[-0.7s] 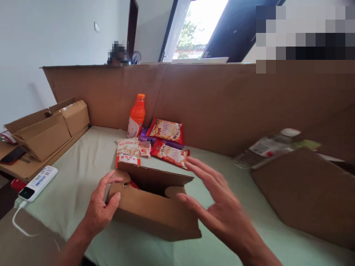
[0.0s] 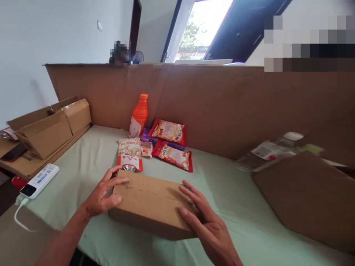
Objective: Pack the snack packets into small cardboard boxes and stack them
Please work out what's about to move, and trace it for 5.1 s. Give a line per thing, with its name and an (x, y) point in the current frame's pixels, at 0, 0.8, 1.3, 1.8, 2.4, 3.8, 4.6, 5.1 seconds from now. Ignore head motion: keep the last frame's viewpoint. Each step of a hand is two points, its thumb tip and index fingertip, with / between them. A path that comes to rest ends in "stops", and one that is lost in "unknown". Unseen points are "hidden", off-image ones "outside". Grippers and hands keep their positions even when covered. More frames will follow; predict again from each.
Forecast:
small brown cardboard box: (153, 205) (82, 187) (85, 151) (88, 124) (87, 122) (100, 121) stops
cardboard box with taped flaps: (308, 198) (308, 198) (308, 198) (308, 198) (308, 198) (308, 198) outside outside
left hand: (120, 201)/(129, 183) (77, 221)/(80, 199) (86, 169)/(85, 158) (91, 136)/(88, 130) (91, 129)/(87, 121) (154, 196)/(158, 187) (152, 199)/(158, 193) (155, 191)/(155, 187)
right hand: (181, 207)/(177, 189) (118, 173)/(114, 165) (101, 164)/(102, 146) (95, 156)/(95, 143) (93, 154)/(93, 145) (182, 213)/(172, 212) outside/(353, 208) (288, 237)/(266, 229)

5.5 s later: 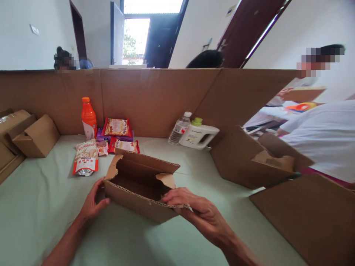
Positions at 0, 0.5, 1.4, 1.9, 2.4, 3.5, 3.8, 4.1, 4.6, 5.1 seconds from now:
cardboard box with taped flaps: (141, 186) (131, 192) stops
left hand: (108, 199)/(107, 179) (89, 190)/(99, 181) (95, 190)/(101, 183) (95, 190)/(100, 182) (95, 191)/(100, 182) (96, 189)/(102, 185) stops
right hand: (176, 206)/(167, 208) (174, 217)/(158, 213) (170, 216)/(158, 212) (169, 215)/(159, 214) (166, 215)/(157, 211) (163, 210)/(154, 207) stops

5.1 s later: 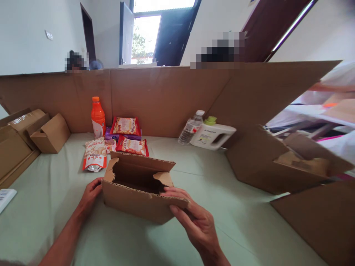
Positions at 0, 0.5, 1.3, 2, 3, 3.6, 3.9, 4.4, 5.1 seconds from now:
cardboard box with taped flaps: (139, 189) (139, 189) (139, 189) (139, 189) (139, 189) (136, 187) (128, 187) (114, 205) (114, 207)
left hand: (105, 183)/(110, 180) (106, 183)/(111, 180) (106, 183)/(111, 180) (106, 183)/(111, 181) (106, 183)/(111, 181) (104, 183)/(107, 180) (92, 185)/(98, 175) (84, 226)/(75, 179) (83, 235)/(76, 188)
right hand: (172, 204)/(163, 198) (171, 203)/(163, 197) (171, 205)/(162, 198) (171, 205)/(163, 197) (171, 206)/(163, 199) (168, 204)/(160, 199) (163, 204)/(154, 200) (149, 165)/(144, 168) (102, 154)/(104, 156)

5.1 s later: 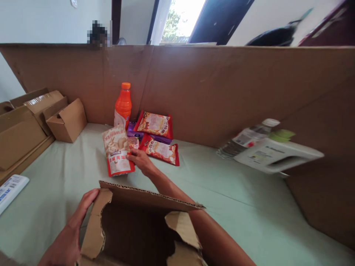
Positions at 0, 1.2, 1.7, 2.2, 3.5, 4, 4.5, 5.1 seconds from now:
cardboard box with taped flaps: (141, 231) (149, 237) (146, 252) (147, 245) (162, 244) (162, 233) (162, 236) (163, 248)
beige and red snack pouch: (118, 151) (137, 246) (162, 260) (139, 234) (155, 244) (133, 238) (133, 238) (138, 243)
left hand: (100, 259)/(92, 192) (103, 265)/(97, 188) outside/(100, 191) outside/(102, 192) outside/(108, 194) (118, 265)/(109, 194) outside/(111, 197) outside/(113, 199)
right hand: (123, 152)/(125, 155) (162, 236)/(143, 224) (164, 244)/(155, 247) (162, 216)/(164, 232) (180, 221)/(149, 232) (142, 222)/(132, 225) (138, 223)/(120, 228) (153, 238)/(133, 247)

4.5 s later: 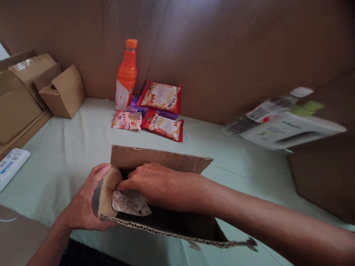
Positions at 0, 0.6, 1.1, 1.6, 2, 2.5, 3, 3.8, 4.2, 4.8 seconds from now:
cardboard box with taped flaps: (160, 199) (160, 209) (158, 208) (157, 196) (160, 197) (159, 200) (143, 196) (61, 141) (41, 127) (39, 126)
beige and red snack pouch: (131, 202) (136, 206) (140, 210) (151, 203) hidden hidden hidden hidden hidden hidden
left hand: (117, 227)/(110, 167) (119, 231)/(112, 169) (119, 228)/(112, 168) (113, 216)/(110, 177) (108, 193)/(109, 169) (108, 199)/(116, 176) (104, 220)/(101, 179) (52, 155)/(33, 146) (41, 136)/(16, 129) (33, 135)/(8, 130)
right hand: (136, 190)/(119, 194) (150, 202)/(131, 209) (146, 205)/(132, 199) unknown

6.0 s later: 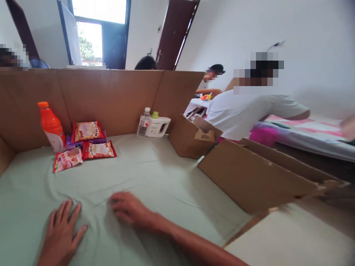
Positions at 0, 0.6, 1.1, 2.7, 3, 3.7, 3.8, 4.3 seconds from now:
cardboard box with ragged flaps: (261, 177) (248, 175) (153, 186) (112, 198) (106, 198) (103, 203) (102, 203) (102, 200)
red-edged snack packet: (87, 131) (87, 131) (87, 131) (94, 132) (116, 144) (100, 207) (93, 205) (95, 199)
left hand: (81, 225)/(81, 206) (121, 233)/(120, 209) (102, 232)/(85, 196) (79, 244)/(63, 195) (77, 243)/(63, 191) (80, 248)/(65, 193) (79, 246)/(65, 192) (84, 248)/(67, 202)
right hand: (118, 212)/(113, 210) (238, 155)/(231, 147) (154, 184)/(151, 187) (100, 126)/(107, 124) (130, 127)/(136, 122) (122, 195)/(112, 195) (115, 194)/(107, 197) (136, 193)/(129, 178)

